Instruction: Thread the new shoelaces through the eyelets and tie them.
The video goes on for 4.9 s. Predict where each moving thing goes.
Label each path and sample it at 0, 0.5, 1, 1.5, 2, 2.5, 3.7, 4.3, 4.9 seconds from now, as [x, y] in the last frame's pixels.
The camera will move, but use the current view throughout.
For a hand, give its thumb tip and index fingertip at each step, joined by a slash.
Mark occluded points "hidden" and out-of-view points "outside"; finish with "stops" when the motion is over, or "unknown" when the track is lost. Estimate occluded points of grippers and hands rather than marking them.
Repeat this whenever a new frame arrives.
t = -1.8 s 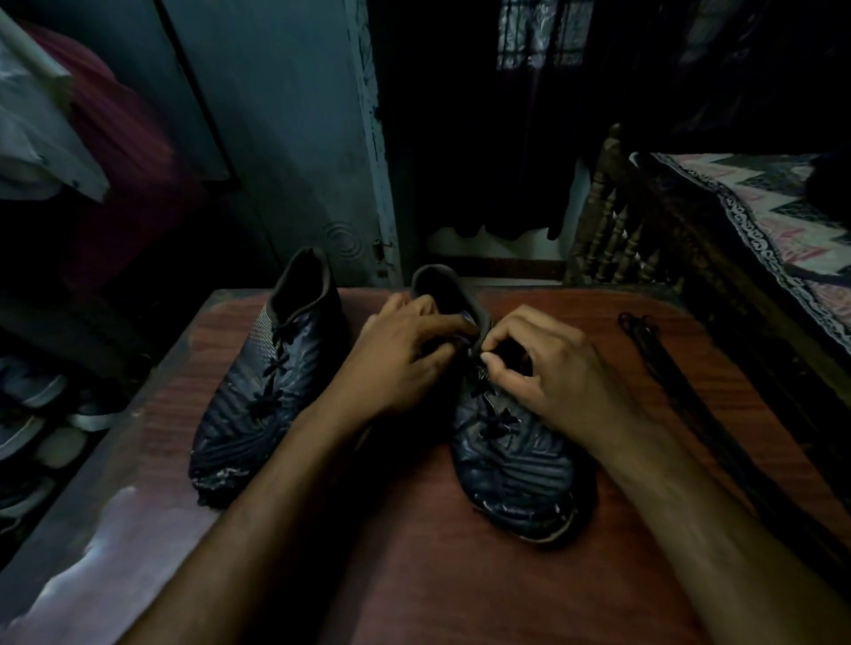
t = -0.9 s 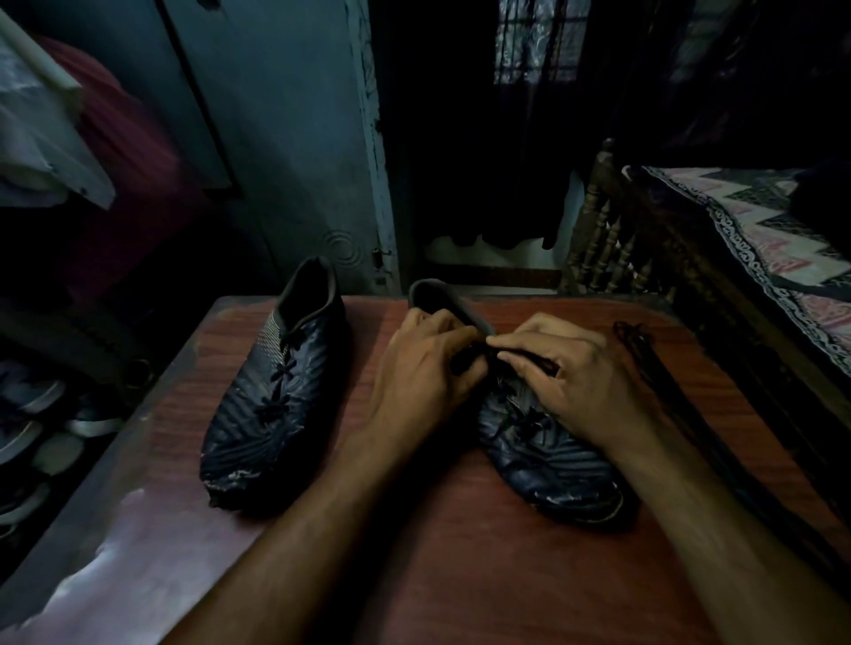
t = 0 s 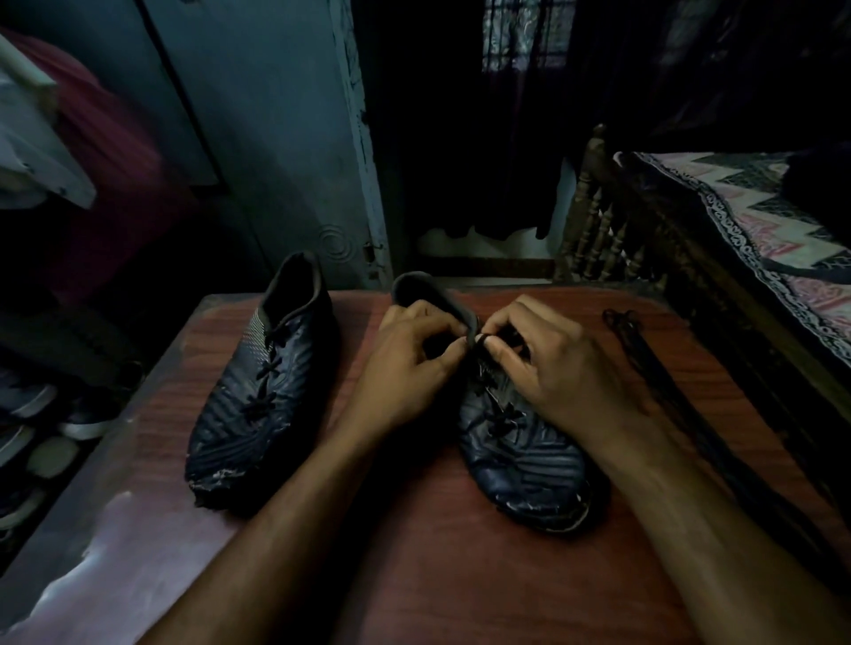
dark striped sports shoe: [505, 426] [490, 423] [493, 424] [503, 432] [517, 439] [517, 452] [445, 422] [440, 430] [440, 430]
black shoelace: [483, 368] [467, 376] [458, 374] [465, 338] [463, 339] [469, 344] [403, 295] [434, 315] [435, 338]
left hand: [469, 339]/[471, 344] [430, 308]/[433, 327] [422, 331]/[403, 331] [441, 225]/[407, 260] [441, 296]/[456, 277] [454, 327]/[480, 297] [441, 357]/[423, 308] [260, 332]/[162, 259] [398, 333]/[399, 326]
right hand: [488, 337]/[490, 336] [472, 365]/[485, 355] [477, 363]/[498, 367] [464, 366]/[491, 371] [469, 365]/[497, 367] [469, 376]/[481, 368] [391, 192]/[355, 213] [400, 247]/[390, 233] [410, 295]/[429, 300]

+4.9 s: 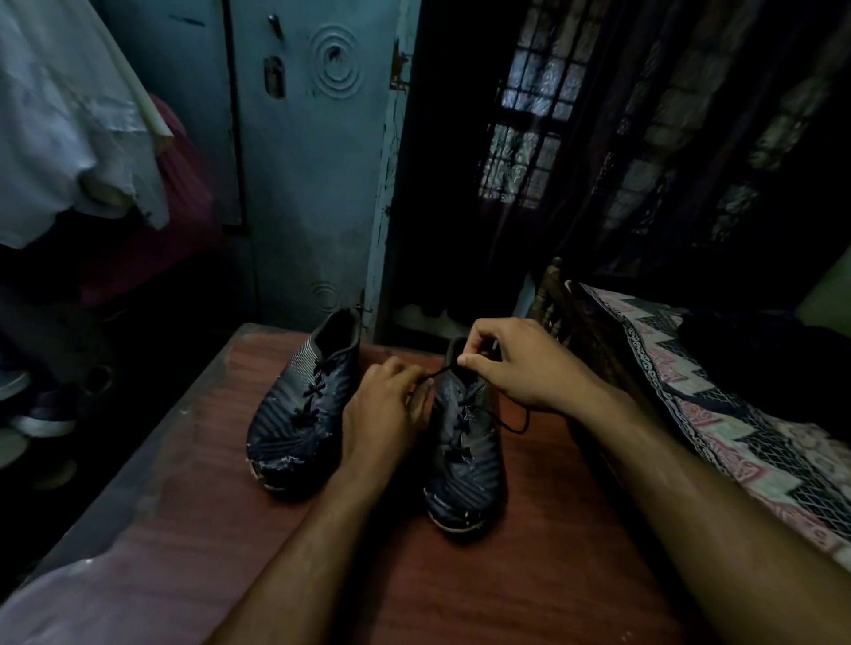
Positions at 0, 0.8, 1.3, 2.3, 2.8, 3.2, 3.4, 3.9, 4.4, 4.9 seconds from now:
black shoelace: [460, 386] [467, 406] [456, 413] [450, 415] [450, 415] [449, 414] [450, 414] [493, 406] [509, 385] [534, 397]
left hand: [430, 379]/[427, 375] [444, 394]/[435, 396] [444, 395]/[436, 393] [447, 400]/[455, 377] [443, 401]/[449, 389] [442, 400]/[452, 379] [442, 406]/[453, 386] [438, 406]/[450, 389] [441, 410]/[452, 388] [443, 409]/[458, 386]
right hand: [456, 354]/[467, 360] [478, 372]/[475, 377] [463, 394]/[458, 390] [453, 393]/[459, 391] [448, 393]/[452, 400] [449, 398]/[447, 404] [450, 397]/[458, 399] [559, 370]/[555, 379] [551, 354]/[541, 368] [603, 359]/[592, 370]

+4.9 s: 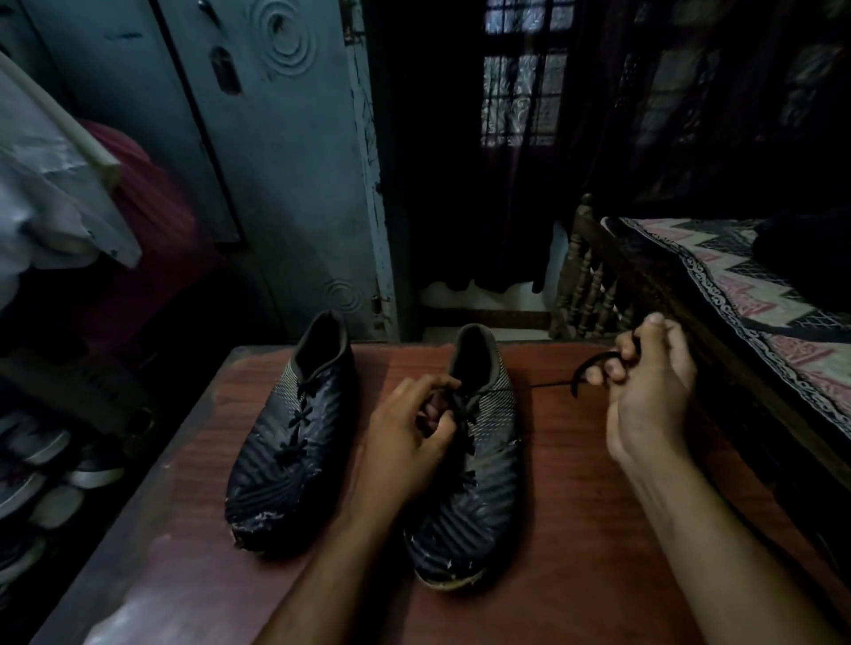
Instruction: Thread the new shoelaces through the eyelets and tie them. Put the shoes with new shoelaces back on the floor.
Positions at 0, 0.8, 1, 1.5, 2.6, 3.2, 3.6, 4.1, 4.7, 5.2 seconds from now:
dark striped sports shoe: [468, 465] [477, 464] [476, 461] [480, 479] [474, 468] [507, 474] [505, 461] [488, 384] [484, 370] [434, 380]
dark striped sports shoe: [293, 436] [293, 436] [293, 436] [293, 436] [289, 430] [437, 402] [426, 426] [418, 369] [391, 374] [481, 355]
black shoelace: [565, 382] [467, 388] [463, 378] [486, 408] [483, 445] [495, 441] [503, 439] [487, 374] hidden hidden
left hand: [449, 417]/[464, 385] [448, 418]/[464, 374] [448, 417]/[462, 376] [461, 425]/[476, 377] [369, 396]/[323, 352] [453, 444]/[430, 365] [444, 509]/[389, 450] [453, 434]/[403, 388] [514, 387]/[447, 301] [428, 417]/[398, 373]
right hand: [651, 317]/[637, 335] [448, 336]/[457, 346] [440, 315]/[448, 336] [482, 385]/[487, 375] [498, 464]/[496, 413] [497, 415]/[499, 379] [508, 533]/[535, 451] [491, 435]/[514, 385] [449, 310]/[429, 287] [516, 395]/[541, 368]

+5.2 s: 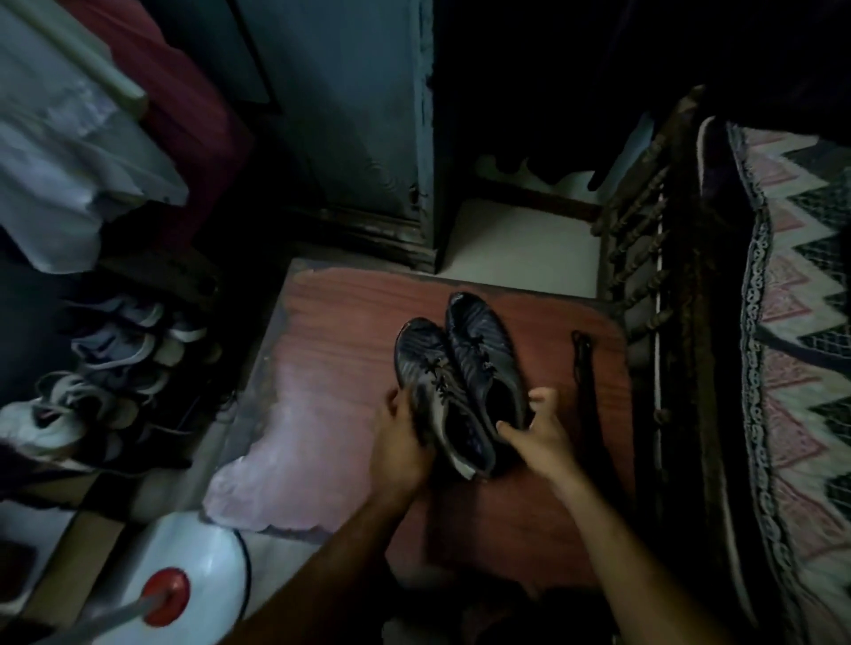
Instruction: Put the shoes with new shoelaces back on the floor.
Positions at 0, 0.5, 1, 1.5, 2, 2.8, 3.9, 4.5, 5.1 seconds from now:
dark striped sports shoe: [440, 396] [385, 411] [126, 243] outside outside [21, 392] [35, 387] stops
dark striped sports shoe: [485, 366] [455, 388] [216, 206] [69, 260] [33, 359] [62, 361] [62, 359] [60, 357] [60, 364]
white sneaker: [40, 428] [40, 428] [40, 428] [40, 428] [40, 428] [40, 428] [40, 428] [25, 429] [16, 434]
left hand: [430, 428]/[414, 382] [407, 463]/[378, 437] [119, 273]/[104, 237] [0, 331]/outside [16, 392]/outside [37, 381]/[28, 395] [69, 384]/[46, 396] [61, 413]/[40, 398] [37, 436]/[33, 437]
right hand: [497, 428]/[526, 403] [444, 443]/[483, 395] [160, 228]/[249, 175] [40, 286]/[79, 250] [30, 369]/[55, 345] [50, 366]/[65, 354] [69, 367]/[100, 364] [123, 398]/[98, 393] [89, 380]/[88, 384]

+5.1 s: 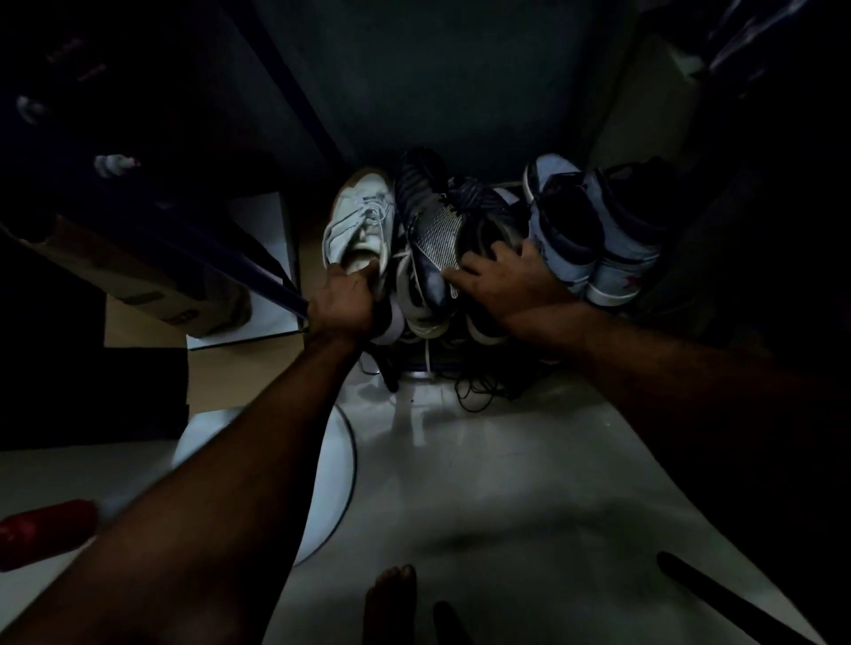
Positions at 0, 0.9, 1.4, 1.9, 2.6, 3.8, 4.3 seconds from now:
dark striped sports shoe: [428, 237] [424, 240] [422, 258] stops
dark striped sports shoe: [483, 233] [482, 242] [487, 268] stops
left hand: [371, 281]/[366, 263] [423, 293]/[419, 248] outside unknown
right hand: [479, 293]/[470, 286] [466, 341]/[460, 273] outside unknown

